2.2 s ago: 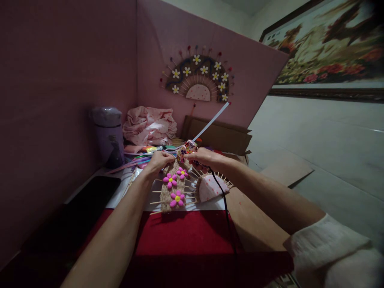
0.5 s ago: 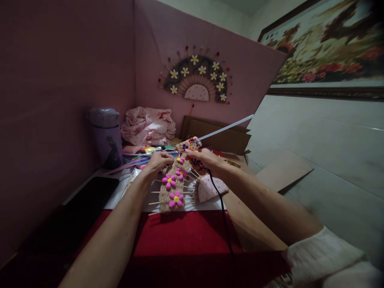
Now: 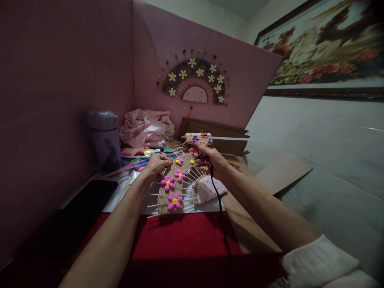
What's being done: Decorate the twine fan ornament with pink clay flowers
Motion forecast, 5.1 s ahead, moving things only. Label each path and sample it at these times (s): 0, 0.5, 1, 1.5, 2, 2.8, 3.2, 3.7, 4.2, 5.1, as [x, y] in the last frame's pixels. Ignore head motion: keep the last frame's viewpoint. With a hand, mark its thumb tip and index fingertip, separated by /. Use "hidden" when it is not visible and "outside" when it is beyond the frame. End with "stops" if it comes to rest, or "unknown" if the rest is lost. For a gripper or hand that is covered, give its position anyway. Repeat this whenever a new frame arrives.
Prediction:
floral-patterned hot glue gun: [200, 142] [257, 161] [257, 191] [257, 195] [262, 198] stops
right hand: [196, 143]/[193, 150] [257, 168]/[257, 175] [263, 200]/[256, 191] [256, 183]/[251, 179] [212, 186]/[207, 183] [204, 181]/[200, 182] [204, 190]/[200, 190] [209, 195]/[205, 194] [207, 176]/[203, 177] [213, 174]/[209, 174]

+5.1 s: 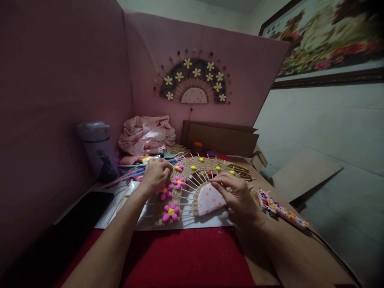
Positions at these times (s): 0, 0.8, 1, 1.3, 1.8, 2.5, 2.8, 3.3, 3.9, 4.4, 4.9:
floral-patterned hot glue gun: [278, 209] [278, 209] [278, 209] [278, 209] [278, 209] [278, 209] [278, 209] [272, 203] [281, 173] [230, 145] [206, 147]
left hand: [167, 168]/[173, 170] [156, 150]/[153, 156] [157, 154]/[156, 157] [173, 157]/[177, 158] [182, 160]/[183, 161] [183, 158]/[185, 159] [186, 156]/[184, 158] [183, 154]/[181, 157] [182, 158]/[178, 163] [180, 159]/[177, 163] [179, 161]/[183, 161]
right hand: [213, 183]/[209, 183] [216, 182]/[212, 183] [214, 185]/[210, 185] [214, 185]/[210, 185] [213, 186]/[208, 186] [226, 179]/[220, 179] [285, 191]/[271, 184] [279, 213]/[269, 201] [276, 181]/[282, 193] [225, 153]/[234, 160] [204, 158]/[209, 159]

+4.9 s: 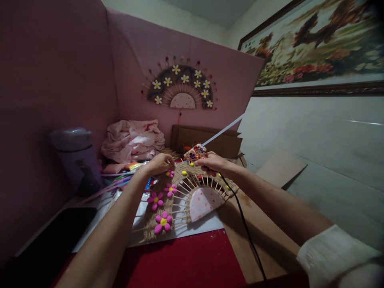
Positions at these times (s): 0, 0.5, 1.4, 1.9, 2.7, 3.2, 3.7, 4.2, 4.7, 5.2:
floral-patterned hot glue gun: [197, 154] [190, 154] [187, 157] [187, 157] [191, 156] [215, 153] [239, 166] [249, 170] [244, 172] [241, 166]
left hand: [170, 167]/[174, 167] [169, 167]/[176, 167] [169, 167]/[176, 167] [169, 167]/[176, 167] [171, 167]/[177, 166] [170, 168]/[175, 170] [174, 166]/[174, 168] [181, 165]/[180, 165] [207, 158]/[208, 160] [211, 162]/[212, 165]
right hand: [195, 164]/[200, 164] [189, 165]/[193, 167] [186, 166]/[192, 168] [186, 166]/[192, 168] [190, 164]/[195, 166] [212, 159]/[213, 165] [232, 168]/[230, 173] [237, 170]/[235, 175] [232, 173]/[233, 179] [230, 171]/[233, 177]

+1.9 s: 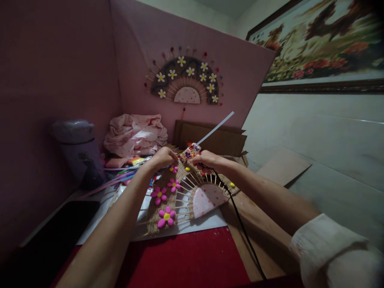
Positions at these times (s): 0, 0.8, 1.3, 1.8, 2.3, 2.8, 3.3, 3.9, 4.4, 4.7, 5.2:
floral-patterned hot glue gun: [192, 153] [196, 151] [221, 149] [244, 163] [252, 167] [245, 169] [242, 164] [240, 162] [238, 162] [237, 162] [235, 161]
left hand: [172, 163]/[179, 163] [174, 163]/[180, 162] [173, 164]/[179, 166] [178, 162]/[178, 164] [185, 161]/[183, 161] [211, 155]/[212, 157] [215, 159]/[216, 162] stops
right hand: [190, 162]/[196, 164] [194, 160]/[200, 163] [217, 156]/[218, 162] [237, 166]/[235, 171] [242, 168]/[240, 173] [236, 170]/[238, 177] [235, 168]/[238, 174] [232, 166]/[236, 171] unknown

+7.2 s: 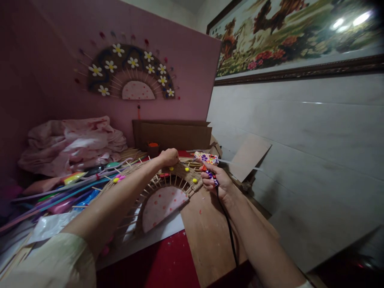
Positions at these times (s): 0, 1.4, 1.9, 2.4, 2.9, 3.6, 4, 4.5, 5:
floral-patterned hot glue gun: [208, 161] [210, 161] [210, 161] [210, 161] [209, 162] [210, 162] [209, 162] [211, 163] [215, 172]
left hand: [178, 161]/[177, 162] [177, 160]/[178, 161] [178, 161]/[178, 161] [178, 162]/[178, 162] [177, 162]/[177, 163] [179, 161]/[178, 162] [179, 154]/[176, 156] [155, 131]/[160, 129] [196, 275]/[199, 287]
right hand: [203, 162]/[202, 169] [204, 162]/[202, 169] [204, 162]/[202, 168] [204, 162]/[201, 168] [204, 162]/[202, 169] [204, 162]/[201, 169] [204, 162]/[202, 169] [203, 162]/[201, 169] [208, 177]/[213, 180]

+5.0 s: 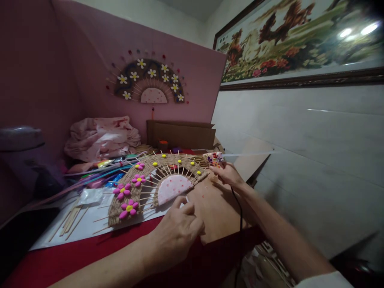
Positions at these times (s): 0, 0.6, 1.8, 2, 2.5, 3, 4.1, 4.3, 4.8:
floral-patterned hot glue gun: [215, 160] [220, 188] [223, 197] stops
left hand: [199, 226]/[201, 233] [175, 227]/[164, 238] [99, 167]/[97, 163] [91, 169]/[92, 164] [73, 166]/[73, 164] [115, 186]/[118, 179] [96, 167]/[101, 164] [112, 164]/[111, 167] [122, 180]/[126, 174]
right hand: [210, 167]/[214, 171] [222, 195]/[220, 185] [168, 172]/[172, 183] [178, 164]/[177, 171] [191, 162]/[190, 169] [199, 165]/[196, 170] [194, 172]/[192, 175] stops

